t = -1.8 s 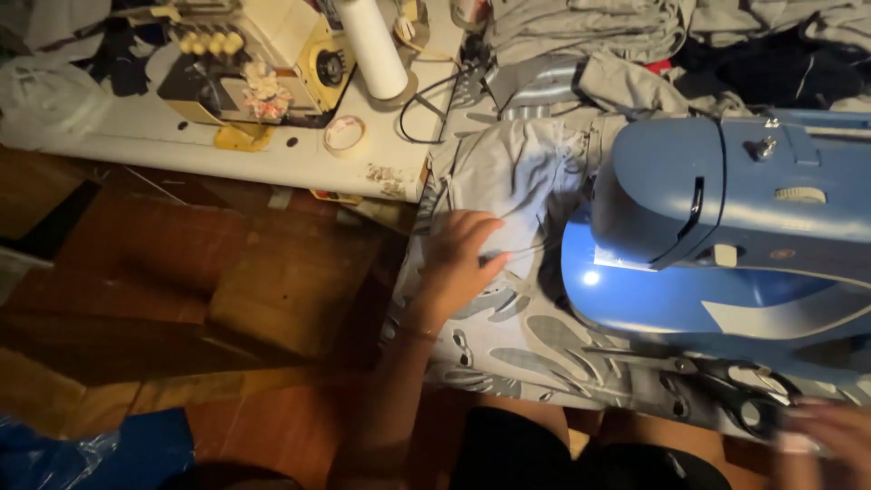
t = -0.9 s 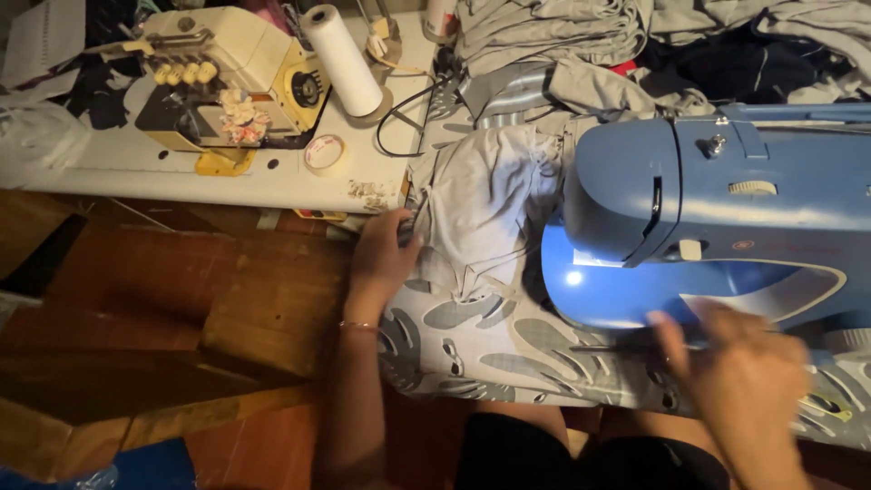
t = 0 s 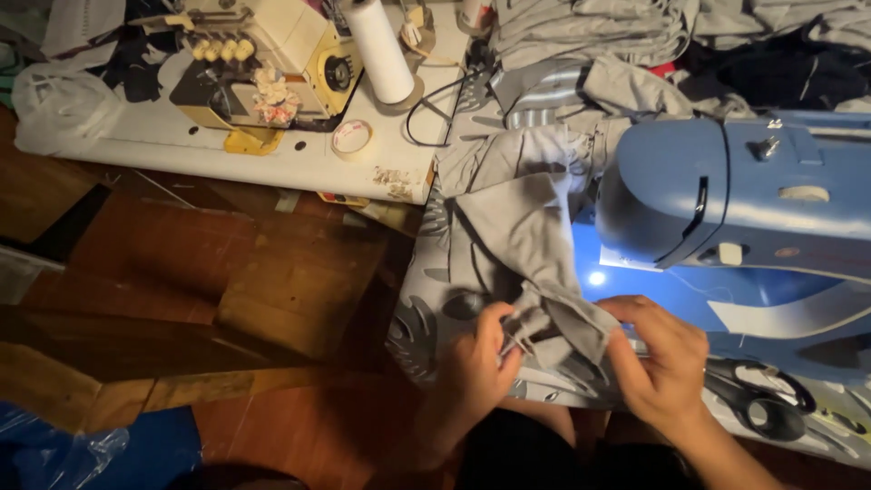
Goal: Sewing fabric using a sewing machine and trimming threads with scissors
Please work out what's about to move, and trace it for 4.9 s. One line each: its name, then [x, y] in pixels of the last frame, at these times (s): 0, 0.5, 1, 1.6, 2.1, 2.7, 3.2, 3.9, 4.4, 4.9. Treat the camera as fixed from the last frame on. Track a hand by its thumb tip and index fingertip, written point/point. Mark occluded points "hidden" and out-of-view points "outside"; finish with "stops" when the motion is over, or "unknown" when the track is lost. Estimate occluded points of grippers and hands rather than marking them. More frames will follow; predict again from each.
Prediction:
light grey fabric garment: [533, 265] [541, 337] [579, 354] [538, 332] [556, 303] [564, 324] [576, 318] [565, 305] [573, 314] [581, 310]
left hand: [508, 346]/[512, 308] [506, 365]/[493, 349] [526, 394]/[517, 373] [462, 235]/[462, 210] [625, 307]/[619, 302] [577, 246]/[583, 245] [552, 284]/[556, 293] [637, 304]/[629, 262] [640, 292]/[621, 249] [639, 295]/[625, 231]
right hand: [606, 321]/[597, 311] [626, 354]/[624, 346] [664, 312]/[648, 305] [617, 346]/[615, 367] [648, 325]/[650, 303] [634, 317]/[638, 294] [633, 312]/[635, 288] [655, 290]/[680, 294] [695, 257]/[697, 284] [652, 350]/[642, 314]

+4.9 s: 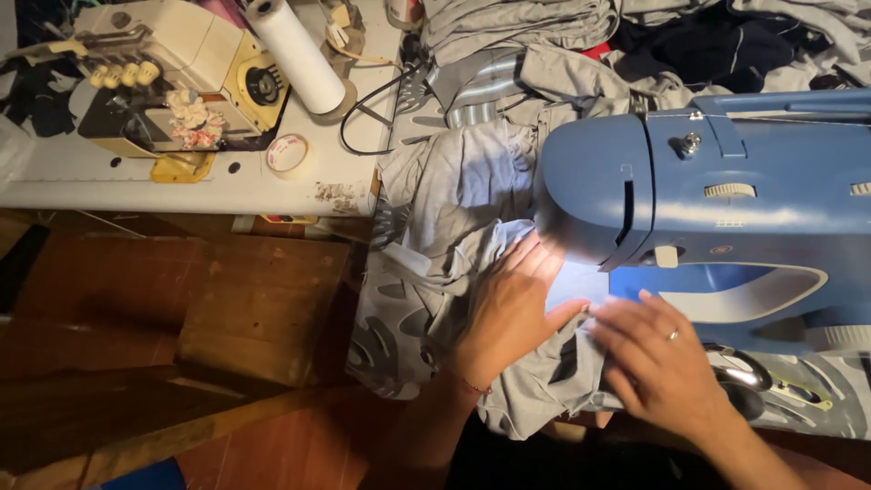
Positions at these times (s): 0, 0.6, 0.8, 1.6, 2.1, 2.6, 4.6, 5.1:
light grey fabric garment: [531, 327] [540, 329] [540, 325] [537, 288] [565, 294] [545, 288] [546, 293] [538, 294]
left hand: [587, 304]/[566, 239] [580, 307]/[559, 272] [575, 303]/[542, 255] [586, 326]/[582, 329] [625, 380]/[589, 301] [638, 344]/[612, 289] [632, 342]/[593, 267] [628, 341]/[592, 262]
right hand: [607, 359]/[592, 323] [614, 346]/[604, 335] [620, 336]/[607, 325] [633, 323]/[620, 302] [676, 265]/[667, 274] [628, 262]/[635, 260] unknown

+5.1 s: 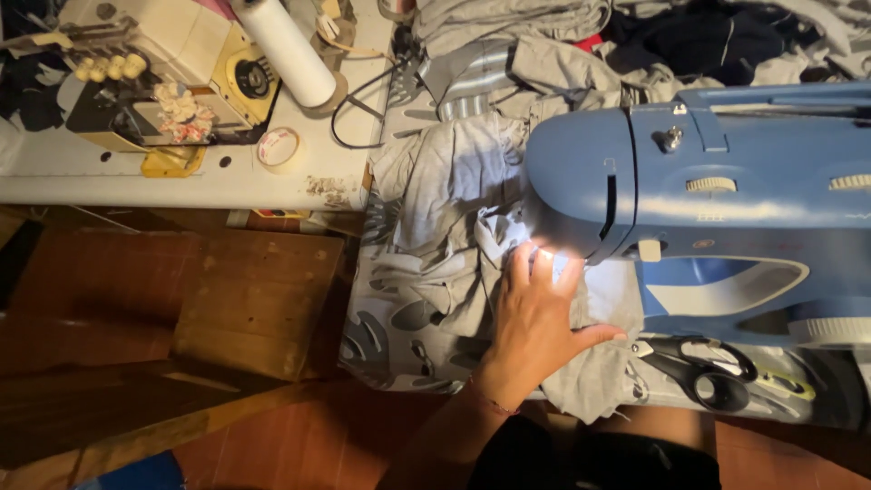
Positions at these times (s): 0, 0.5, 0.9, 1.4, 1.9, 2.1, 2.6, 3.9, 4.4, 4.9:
light grey fabric garment: [524, 289] [512, 292] [495, 294] [497, 288] [497, 270] [495, 269] [491, 265] [486, 268] stops
left hand: [612, 335]/[578, 256] [609, 287]/[577, 256] [558, 282]/[574, 254] [539, 274]/[534, 277] [570, 299]/[573, 281] [566, 300]/[577, 270] [563, 294]/[576, 273] [565, 283]/[572, 263] [554, 284]/[569, 265] [565, 280]/[577, 264]

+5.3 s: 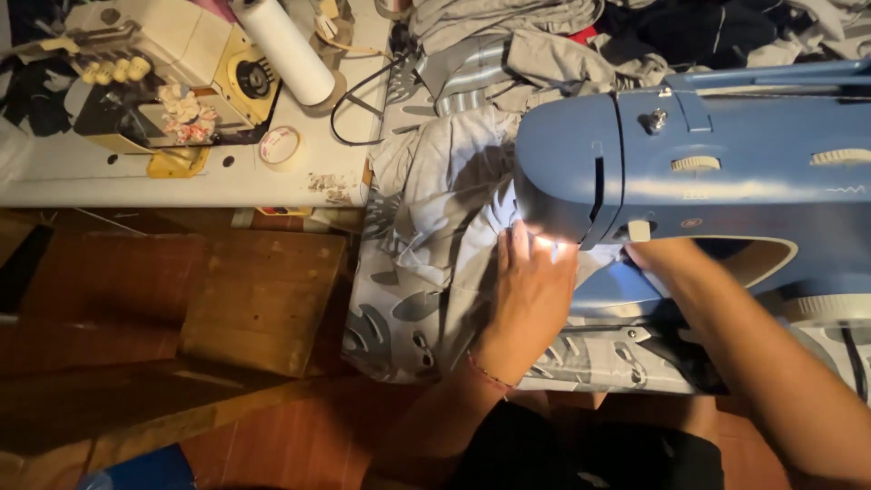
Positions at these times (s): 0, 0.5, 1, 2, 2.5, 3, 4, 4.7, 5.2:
light grey fabric garment: [476, 252] [483, 236] [475, 239] [472, 223] [463, 219] [475, 217] [456, 217] [443, 244] [434, 240]
black-handled scissors: [674, 348] [674, 348] [674, 348] [674, 348] [674, 348] [674, 348] [674, 348] [652, 371] [483, 389]
left hand: [572, 260]/[565, 240] [531, 278]/[525, 269] [573, 279]/[542, 254] [559, 269]/[531, 239] [555, 248]/[525, 219] [559, 272]/[528, 277] [537, 194]/[549, 169] [409, 268]/[417, 289] [415, 287]/[432, 289]
right hand: [597, 246]/[617, 257] [581, 302]/[583, 276] [597, 257]/[596, 257] [569, 327]/[577, 285] [563, 318]/[568, 269] [564, 309]/[574, 261] [632, 235]/[630, 231] [683, 413]/[684, 369] [520, 431]/[524, 444]

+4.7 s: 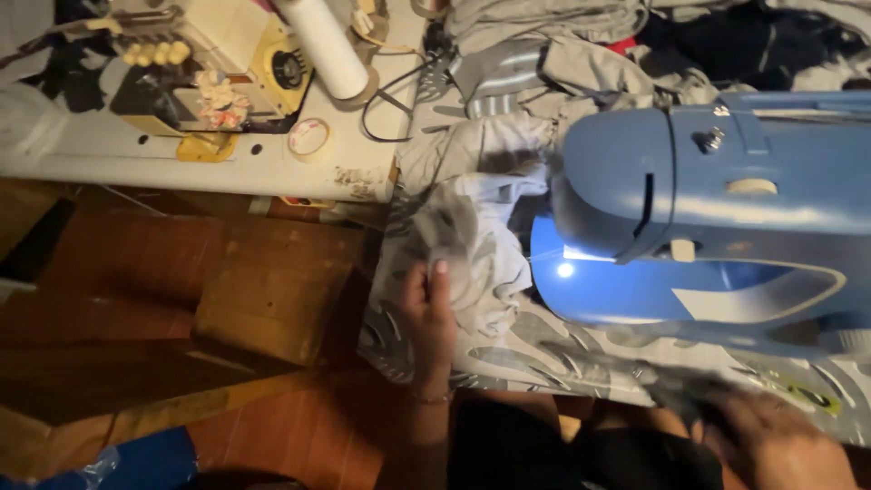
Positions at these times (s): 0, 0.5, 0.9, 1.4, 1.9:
light grey fabric garment: [474, 245] [469, 240] [475, 259] [495, 272] [490, 274]
black-handled scissors: [683, 389] [496, 399] [508, 380] [488, 380] [500, 404]
left hand: [438, 266]/[444, 287] [447, 285]/[462, 289] [479, 319]/[470, 293] [474, 315]/[469, 354] [464, 315]/[467, 323]
right hand: [704, 434]/[708, 390] [542, 438]/[542, 451] [556, 427]/[549, 405] [525, 348]/[544, 355] [538, 441]/[547, 430]

